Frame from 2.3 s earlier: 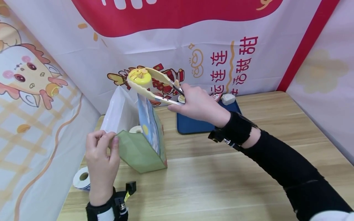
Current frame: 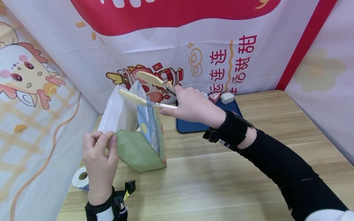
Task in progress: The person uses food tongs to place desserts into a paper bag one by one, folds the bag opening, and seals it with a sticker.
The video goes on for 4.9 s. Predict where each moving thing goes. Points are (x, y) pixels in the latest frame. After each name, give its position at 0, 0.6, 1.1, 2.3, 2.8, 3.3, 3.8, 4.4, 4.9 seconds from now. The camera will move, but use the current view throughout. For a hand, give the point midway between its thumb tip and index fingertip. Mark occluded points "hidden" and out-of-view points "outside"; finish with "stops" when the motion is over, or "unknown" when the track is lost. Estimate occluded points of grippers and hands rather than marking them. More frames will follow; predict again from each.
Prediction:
cream-tipped food tongs: (155, 95) (187, 86) (204, 91) (231, 97) (234, 101) (235, 103) (235, 104) (235, 103) (229, 99)
white swirl cake roll: (227, 98) (227, 98) (227, 98) (227, 98) (227, 98) (227, 98) (227, 98) (227, 95) (220, 90)
right hand: (166, 103) (194, 96) (210, 99) (232, 108) (236, 113) (237, 115) (238, 116) (238, 114) (232, 111)

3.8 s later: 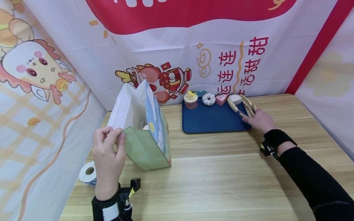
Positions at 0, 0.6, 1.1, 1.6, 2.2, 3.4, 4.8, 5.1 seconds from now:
cream-tipped food tongs: (242, 107) (242, 106) (237, 101) (229, 97) (214, 88) (175, 93) (166, 105) (184, 97)
white swirl cake roll: (235, 99) (234, 97) (228, 91) (218, 86) (201, 78) (155, 80) hidden hidden
right hand: (245, 119) (245, 116) (239, 113) (233, 107) (220, 100) (188, 106) (179, 114) (195, 112)

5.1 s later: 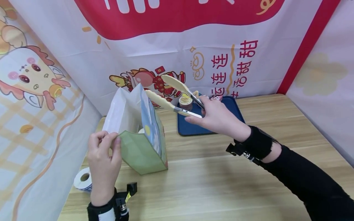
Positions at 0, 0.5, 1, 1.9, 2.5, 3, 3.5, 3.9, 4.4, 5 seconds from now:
cream-tipped food tongs: (178, 99) (203, 102) (214, 100) (225, 104) (225, 107) (225, 107) (226, 106) (225, 103) (217, 97) (200, 94)
pink cake slice: (217, 98) (217, 98) (217, 98) (217, 98) (217, 98) (217, 98) (217, 97) (215, 93) (205, 86) (185, 81)
right hand: (189, 114) (209, 111) (219, 110) (228, 118) (228, 120) (228, 119) (230, 117) (228, 115) (222, 109) (210, 103)

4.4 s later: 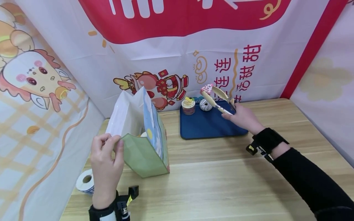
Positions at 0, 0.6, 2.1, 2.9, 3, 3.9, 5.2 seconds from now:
cream-tipped food tongs: (219, 101) (203, 97) (160, 112) (171, 105) (176, 104) (201, 105) (212, 109)
pink cake slice: (207, 90) (187, 85) (131, 100) (143, 130) stops
right hand: (224, 113) (212, 107) (174, 123) (183, 119) (187, 119) (208, 117) (218, 119)

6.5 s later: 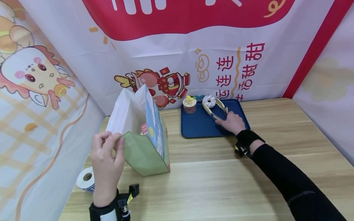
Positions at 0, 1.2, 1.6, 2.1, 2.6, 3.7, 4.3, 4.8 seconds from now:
cream-tipped food tongs: (216, 109) (209, 104) (202, 99) (192, 93) (175, 94) (158, 110) (163, 104) (184, 96)
white donut with chocolate stripes: (209, 101) (199, 94) (192, 88) (180, 81) (160, 81) (146, 106) hidden hidden
right hand: (220, 120) (216, 115) (210, 111) (203, 108) (186, 105) (169, 118) (175, 115) (194, 108)

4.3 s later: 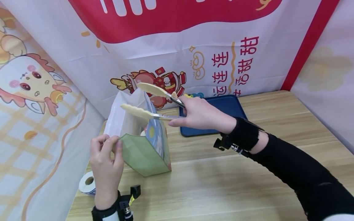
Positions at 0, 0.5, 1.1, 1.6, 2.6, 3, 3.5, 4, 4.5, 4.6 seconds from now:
cream-tipped food tongs: (158, 105) (179, 96) (192, 102) (195, 105) (195, 108) (194, 108) (194, 108) (195, 108) (198, 103) (197, 103)
right hand: (171, 115) (190, 107) (201, 111) (202, 114) (201, 117) (199, 117) (199, 117) (201, 117) (202, 115) (202, 114)

